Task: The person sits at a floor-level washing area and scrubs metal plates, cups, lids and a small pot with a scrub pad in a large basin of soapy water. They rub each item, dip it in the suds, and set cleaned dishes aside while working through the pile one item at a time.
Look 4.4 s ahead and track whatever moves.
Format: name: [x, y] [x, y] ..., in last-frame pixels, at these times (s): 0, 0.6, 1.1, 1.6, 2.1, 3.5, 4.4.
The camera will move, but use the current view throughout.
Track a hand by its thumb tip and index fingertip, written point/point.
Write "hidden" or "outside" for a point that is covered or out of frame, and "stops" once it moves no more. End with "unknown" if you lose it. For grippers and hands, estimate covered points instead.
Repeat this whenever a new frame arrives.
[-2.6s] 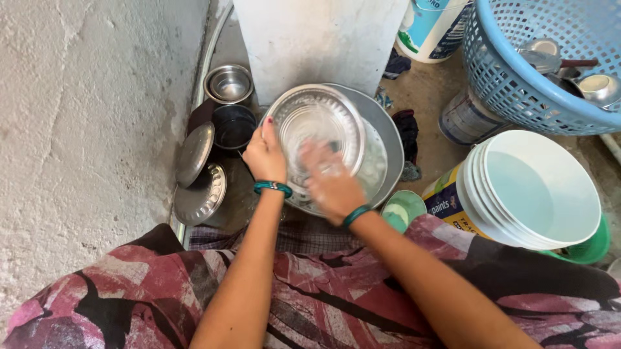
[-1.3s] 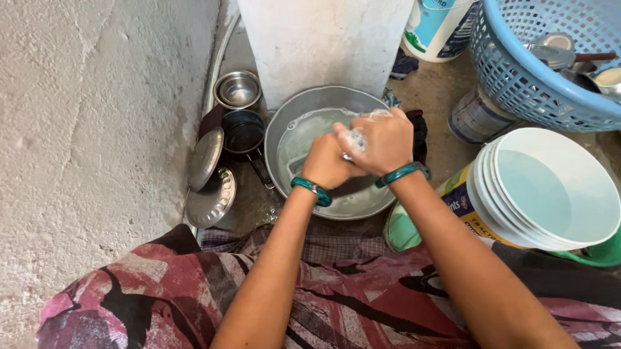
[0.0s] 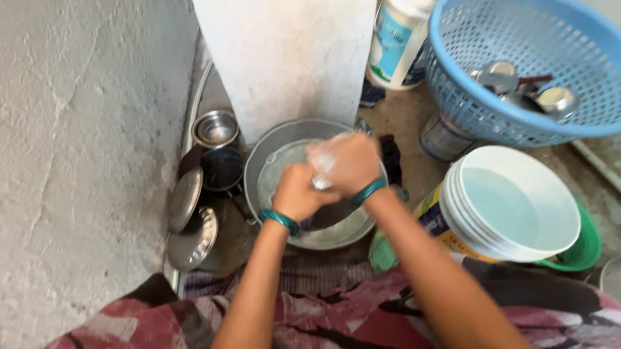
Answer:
steel plate with fluted rim: [330, 199] [334, 178] [309, 148] [319, 165] [310, 174] [339, 194] [339, 194]
steel plate with ribbed rim: [185, 199] [185, 199] [185, 199] [185, 199] [185, 199] [199, 183] [201, 149]
dark green scrub pad: hidden hidden hidden hidden hidden [366, 174] [328, 183]
left hand: [339, 193]/[329, 180] [332, 173]/[324, 182] [252, 145]/[278, 154] [274, 148]/[288, 173] [265, 156]/[284, 180] [198, 198]/[213, 200] [199, 163]/[198, 157]
right hand: [316, 157]/[332, 161] [352, 109]/[354, 128] [285, 196]/[274, 166] [293, 174]/[287, 153] [299, 187]/[296, 159] [375, 159]/[362, 162] [324, 187]/[324, 179]

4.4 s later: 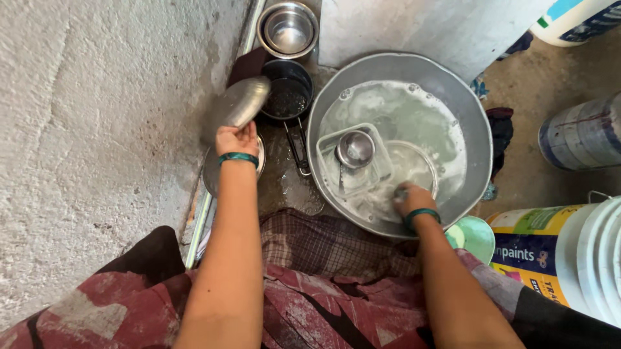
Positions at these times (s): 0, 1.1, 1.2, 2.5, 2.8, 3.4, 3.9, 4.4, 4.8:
steel plate with ribbed rim: [238, 109] [434, 305] outside outside outside outside outside [488, 287] outside
dark green scrub pad: [400, 195] hidden hidden hidden hidden hidden hidden hidden outside
left hand: [233, 120]/[234, 109] [359, 225]/[387, 221] [421, 266]/[429, 256] outside/[521, 340] outside/[509, 338] outside/[526, 343] [425, 242]/[434, 304] [352, 244]/[409, 239] [466, 274]/[443, 312]
right hand: [392, 199]/[395, 186] [435, 303]/[427, 252] [525, 275]/[513, 211] outside/[615, 236] outside/[609, 253] outside outside/[601, 214] [528, 305]/[556, 266] outside

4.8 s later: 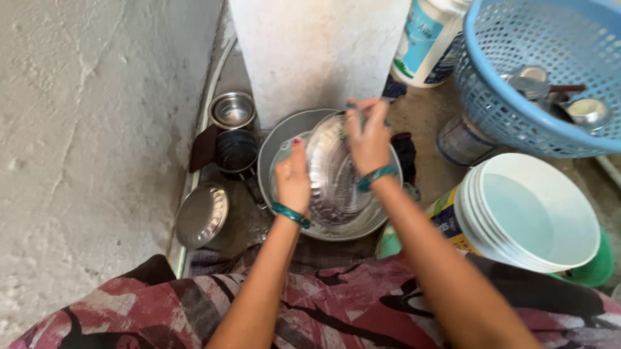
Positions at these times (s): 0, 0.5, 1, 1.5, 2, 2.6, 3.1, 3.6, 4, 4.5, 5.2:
steel plate with ribbed rim: [338, 169] [335, 165] [328, 151] [311, 162] [289, 161] [271, 173] [264, 173] [273, 171] [285, 163] [303, 153] [322, 151]
dark green scrub pad: [361, 114] [360, 118] [384, 118] [336, 156] [291, 191] [308, 197] [344, 193] [333, 143] [273, 172] [300, 174] [321, 183]
left hand: [296, 142]/[303, 175] [298, 137]/[304, 172] [274, 136]/[289, 162] [271, 177]/[269, 173] [234, 162]/[239, 163] [226, 178]/[226, 178] [229, 174]/[227, 173] [233, 162]/[236, 162] [236, 158]/[240, 162] [250, 150]/[253, 152] [279, 152]/[275, 156]
right hand: [349, 108]/[361, 100] [355, 113]/[355, 103] [384, 113]/[380, 114] [300, 186]/[313, 186] [300, 205]/[298, 188] [310, 206]/[299, 193] [344, 194]/[341, 192] [329, 146]/[337, 139] [282, 191]/[274, 168] [299, 194]/[288, 178] [320, 192]/[309, 181]

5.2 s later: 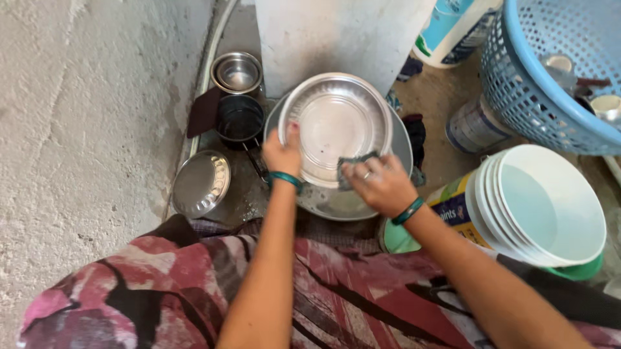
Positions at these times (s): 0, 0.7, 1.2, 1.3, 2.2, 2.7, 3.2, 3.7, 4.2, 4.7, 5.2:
steel plate with ribbed rim: [335, 129] [342, 151] [349, 153] [345, 154] [378, 125] [371, 130] stops
steel plate with dimpled rim: [201, 183] [201, 183] [201, 183] [201, 183] [201, 183] [198, 179] [189, 176] [218, 104] [294, 140] [307, 146] [325, 141]
dark green scrub pad: [355, 168] [338, 168] [350, 150] [381, 121] [416, 129] [420, 159] [398, 205] hidden hidden hidden hidden
left hand: [301, 128]/[296, 132] [314, 139]/[311, 136] [327, 134]/[327, 137] [325, 133]/[319, 140] [220, 184]/[228, 187] [200, 174]/[210, 178] [206, 162]/[212, 155] [247, 102]/[243, 97] [285, 119]/[289, 127] [283, 133]/[297, 141] [319, 116]/[327, 133]
right hand: [352, 178]/[341, 164] [340, 184]/[322, 163] [346, 167]/[340, 149] [372, 147]/[367, 123] [419, 111]/[408, 116] [425, 147]/[420, 150] [393, 214]/[398, 202] [411, 187]/[413, 193] [367, 180]/[362, 179] [307, 149]/[306, 135] [338, 127]/[336, 103]

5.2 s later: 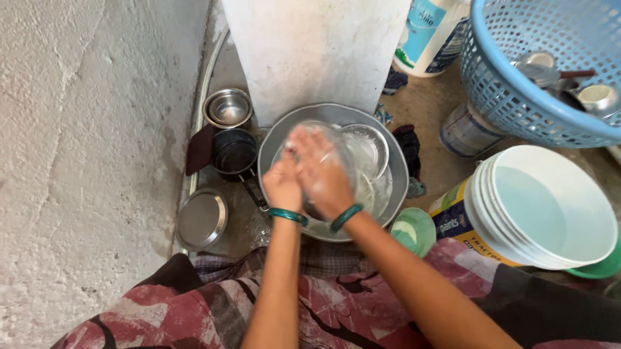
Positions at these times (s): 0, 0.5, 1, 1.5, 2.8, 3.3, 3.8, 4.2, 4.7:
steel plate with dimpled rim: [315, 165] [369, 178] [485, 162] [506, 197] [396, 152] [324, 145] [304, 157] [335, 157] [325, 156]
dark green scrub pad: hidden hidden hidden hidden hidden hidden [299, 173] [305, 186] [332, 189]
left hand: [292, 149]/[304, 165] [360, 186]/[353, 181] [395, 156]/[386, 144] [390, 187]/[381, 174] [303, 131]/[314, 164] [281, 150]/[283, 145] [248, 140]/[250, 138] [267, 145]/[271, 140] [278, 142]/[284, 147]
right hand: [309, 160]/[304, 136] [378, 94]/[364, 122] [421, 47]/[412, 83] [424, 92]/[407, 120] [382, 96]/[375, 90] [306, 182]/[310, 177] [304, 188]/[296, 153] [306, 200]/[297, 159] [341, 217]/[320, 186]

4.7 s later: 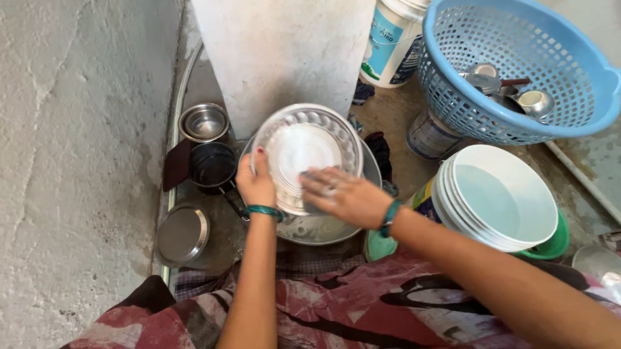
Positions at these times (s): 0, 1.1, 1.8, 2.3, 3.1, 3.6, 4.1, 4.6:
steel plate with dimpled rim: [307, 158] [390, 130] [351, 139] [356, 135] [339, 131] [348, 136] [370, 151] [370, 150]
dark green scrub pad: [313, 190] [402, 166] [365, 184] [368, 172] [358, 173] [376, 139] [385, 134] [363, 164]
left hand: [261, 151]/[267, 156] [361, 151]/[369, 149] [333, 166]/[338, 171] [323, 158]/[330, 161] [314, 160]/[325, 160] [343, 178]/[342, 163] [363, 187]/[354, 165] [361, 195]/[353, 169]
right hand: [324, 215]/[303, 188] [418, 180]/[400, 162] [381, 193]/[365, 175] [376, 182]/[359, 167] [365, 194]/[347, 163] [374, 170]/[368, 138] [379, 158]/[369, 129] [374, 180]/[351, 147]

